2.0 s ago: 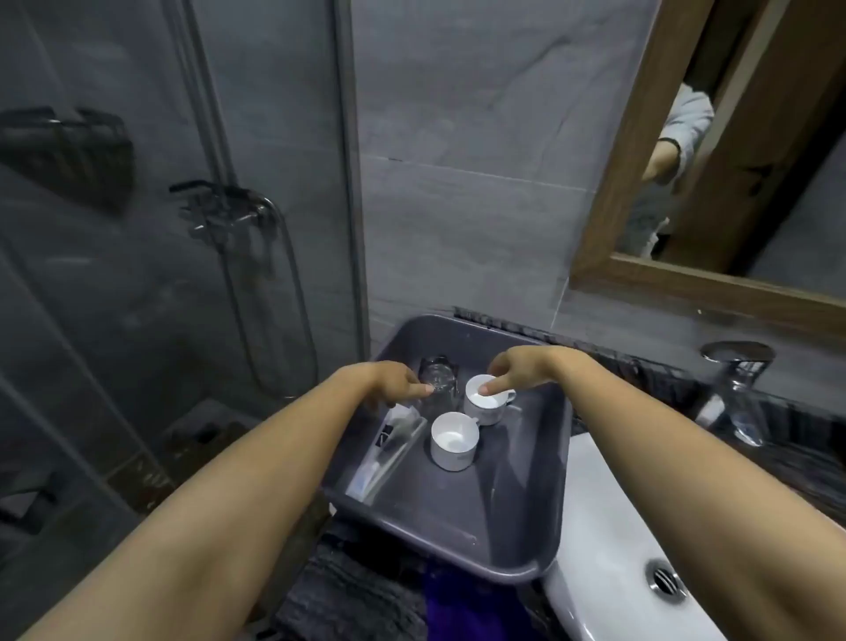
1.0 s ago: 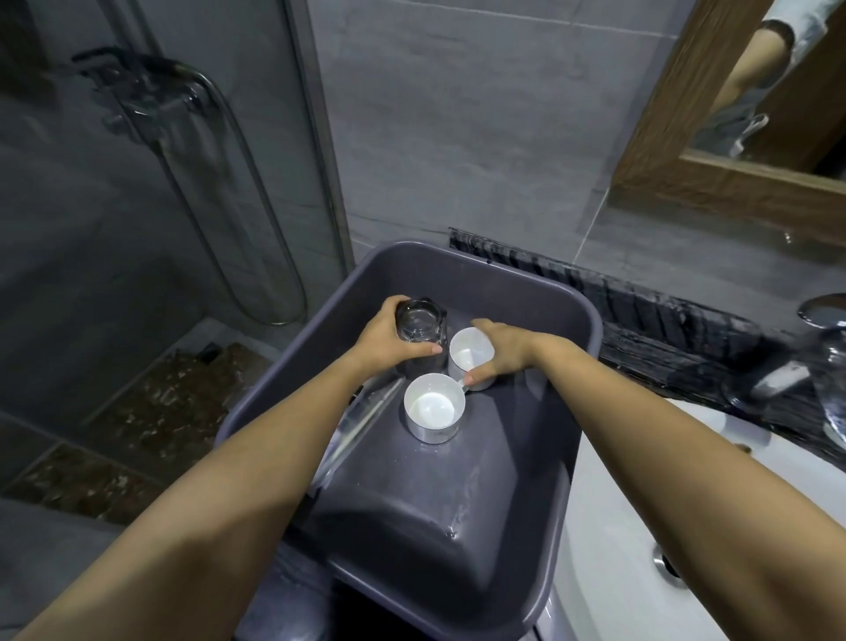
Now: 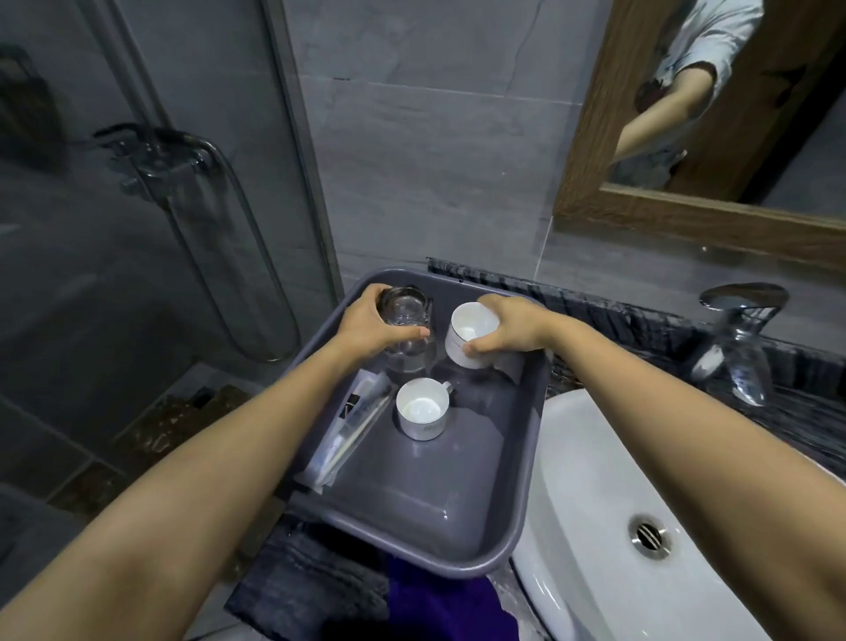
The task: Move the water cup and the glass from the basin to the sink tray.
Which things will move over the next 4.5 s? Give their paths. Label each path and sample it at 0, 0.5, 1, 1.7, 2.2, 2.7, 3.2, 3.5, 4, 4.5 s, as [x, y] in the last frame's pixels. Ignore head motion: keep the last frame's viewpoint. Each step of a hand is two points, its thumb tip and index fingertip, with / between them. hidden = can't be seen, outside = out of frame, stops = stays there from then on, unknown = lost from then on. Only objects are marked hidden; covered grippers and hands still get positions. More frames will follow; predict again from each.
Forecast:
clear faceted drinking glass: [406, 326] [475, 322] [760, 396] outside outside outside outside outside outside outside
white ceramic cup: [472, 334] [580, 335] outside outside outside outside outside outside outside outside
left hand: [429, 333]/[399, 293] [508, 329]/[470, 275] outside/[766, 327] outside outside outside outside outside outside outside
right hand: [464, 349]/[474, 315] [569, 345]/[587, 310] outside outside outside outside outside outside outside outside

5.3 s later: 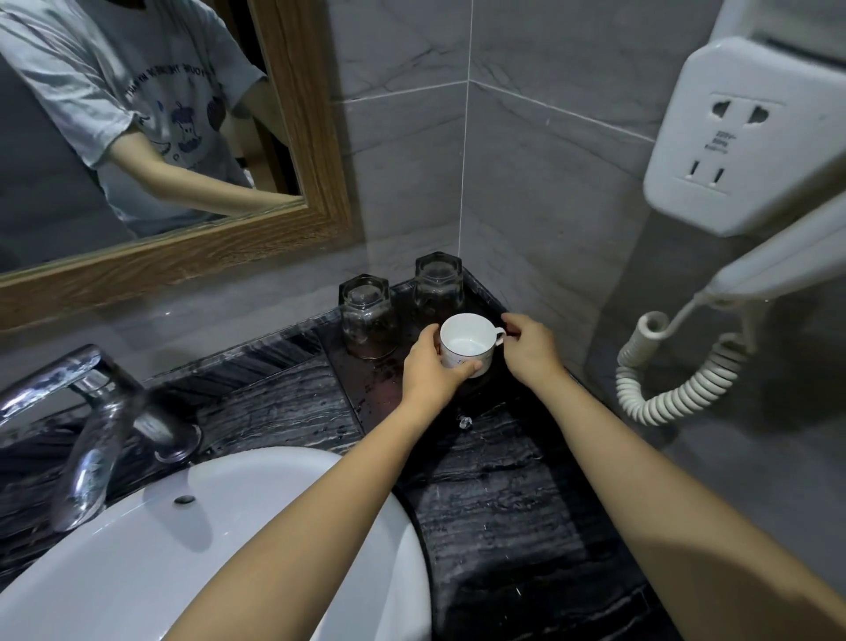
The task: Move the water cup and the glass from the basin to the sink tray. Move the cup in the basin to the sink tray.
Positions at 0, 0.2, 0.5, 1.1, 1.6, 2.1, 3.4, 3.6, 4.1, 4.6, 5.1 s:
left hand: [479, 365]/[441, 328] [456, 370]/[412, 337] [335, 447]/[308, 424] outside outside outside outside outside outside outside outside
right hand: [509, 339]/[504, 318] [505, 334]/[494, 304] [390, 418]/[385, 377] outside outside outside outside outside outside outside outside

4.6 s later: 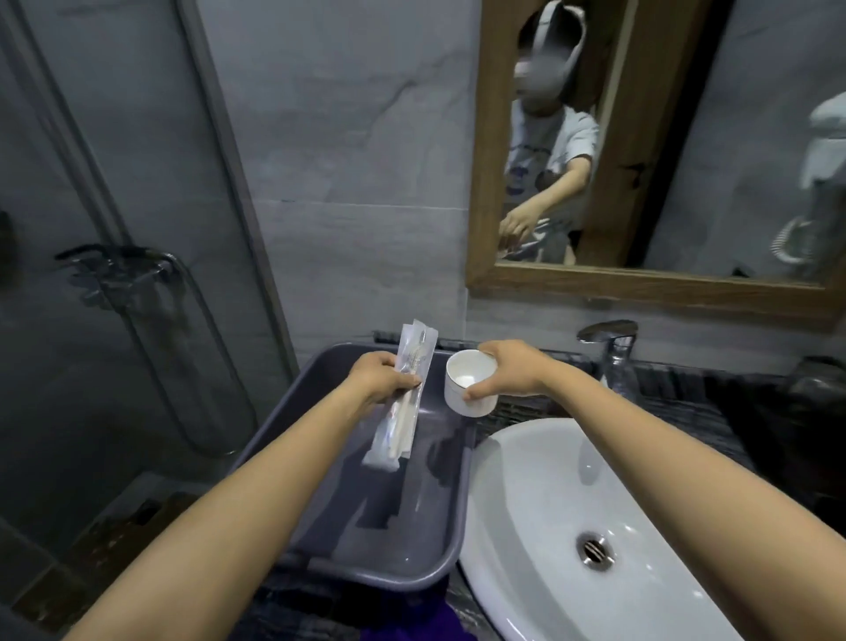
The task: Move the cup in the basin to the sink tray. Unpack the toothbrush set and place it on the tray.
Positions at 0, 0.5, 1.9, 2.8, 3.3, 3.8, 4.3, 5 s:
white ceramic cup: [469, 383] [696, 424] outside outside stops
wrapped toothbrush packet: [403, 397] [594, 426] [782, 489] [806, 503] [818, 513] [840, 545] outside outside
wrapped comb packet: [398, 394] [590, 422] [788, 487] [815, 504] [827, 513] outside outside outside
left hand: [421, 382]/[408, 374] [614, 410]/[604, 404] [798, 476]/[786, 470] [816, 487]/[814, 484] [823, 494]/[826, 492] [845, 528]/outside outside outside
right hand: [463, 394]/[477, 374] [688, 440]/[700, 418] [844, 452]/outside outside outside outside outside outside

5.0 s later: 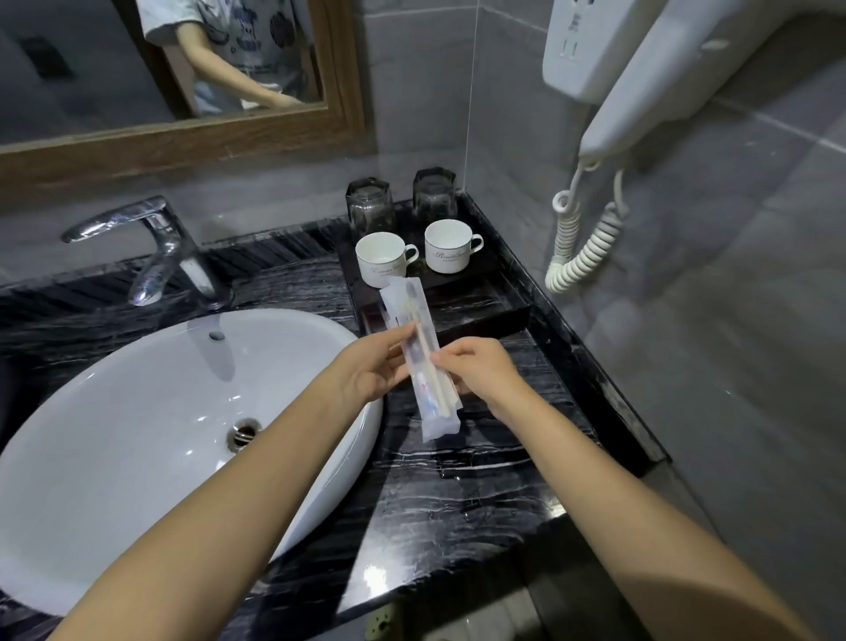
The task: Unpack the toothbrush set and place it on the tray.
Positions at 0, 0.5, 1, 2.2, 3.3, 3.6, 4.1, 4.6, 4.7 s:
wrapped toothbrush packet: [423, 359] [407, 345] [387, 335] [437, 339] [478, 327] stops
wrapped comb packet: [424, 354] [407, 339] [388, 331] [433, 334] [402, 334] stops
left hand: [421, 330]/[424, 335] [400, 321]/[403, 319] [383, 315]/[384, 315] [434, 318]/[435, 319] [391, 324]/[393, 321] stops
right hand: [432, 356]/[435, 362] [467, 336]/[473, 345] [455, 339]/[468, 343] [437, 339]/[448, 344] [478, 335]/[487, 332] [473, 329]/[473, 321] [480, 328]/[486, 325] [475, 329]/[478, 317] [471, 332]/[477, 316]

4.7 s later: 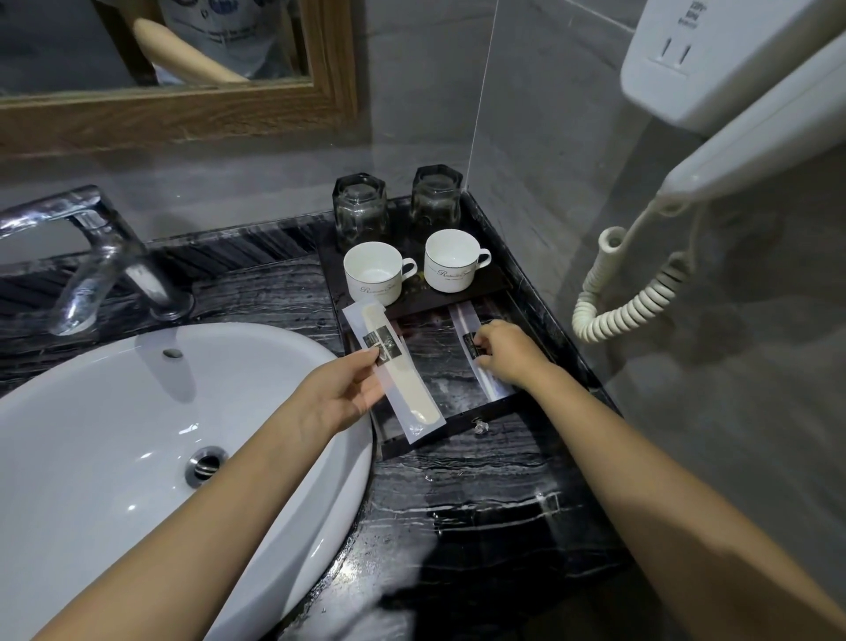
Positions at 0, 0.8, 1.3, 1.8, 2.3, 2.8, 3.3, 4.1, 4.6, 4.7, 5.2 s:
wrapped toothbrush packet: [478, 352] [465, 337] [465, 337] [465, 337] [465, 337] [465, 337] [465, 337] [465, 337] [465, 337] [465, 337] hidden
wrapped comb packet: [394, 369] [421, 375] [452, 376] [437, 373] [434, 371] [436, 370] [441, 371] [441, 361] [441, 361] [441, 361] hidden
dark amenity tray drawer: [452, 367] [452, 367] [452, 367] [452, 367] [452, 367] [452, 367] [452, 367] [459, 372] [446, 336] [445, 330] [437, 323]
left hand: [383, 357]/[388, 354] [411, 360]/[417, 358] [428, 419]/[417, 371] [422, 420]/[376, 348] [422, 421]/[379, 345] [421, 420]/[379, 346] [422, 419]/[379, 345] [383, 352]/[355, 309] [386, 349]/[356, 308] [386, 351]/[356, 308] [387, 355]/[357, 310]
right hand: [472, 360]/[478, 339] [440, 376]/[442, 383] [473, 373]/[467, 375] [460, 370]/[458, 375] [455, 366]/[453, 369] [469, 363]/[458, 372] [467, 360]/[462, 365] [472, 413]/[481, 417] [445, 357]/[452, 360] [442, 347]/[449, 351] [437, 330]/[441, 328]

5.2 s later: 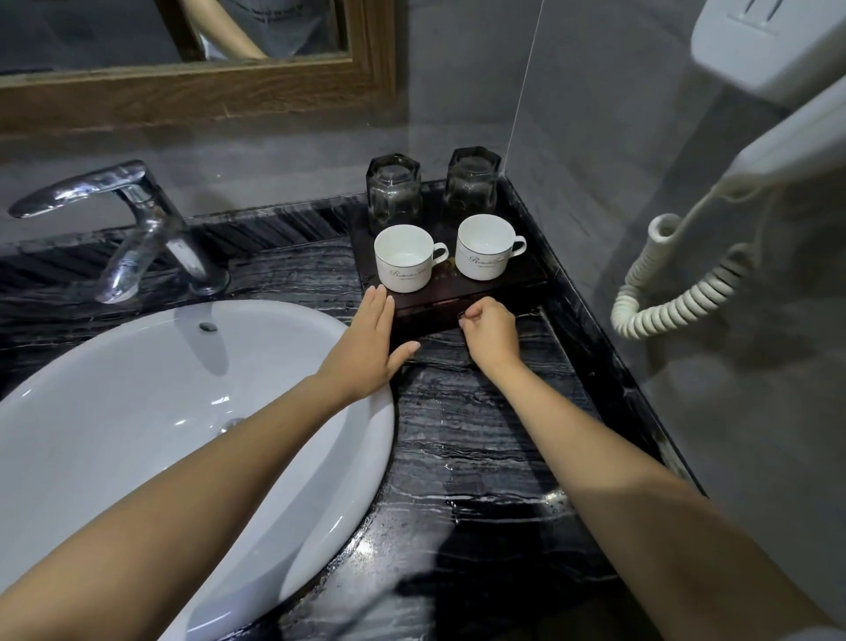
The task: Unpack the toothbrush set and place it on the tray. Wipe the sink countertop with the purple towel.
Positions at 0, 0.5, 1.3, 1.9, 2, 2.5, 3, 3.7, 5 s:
purple towel: hidden hidden outside outside outside outside outside [236, 483] [490, 315]
left hand: [413, 340]/[385, 293] [398, 372]/[376, 318] [54, 602]/[82, 549] outside outside outside outside outside [399, 281]/[411, 284]
right hand: [465, 317]/[469, 316] [442, 358]/[470, 316] [134, 568]/[203, 512] outside outside outside outside outside [569, 231]/[555, 231]

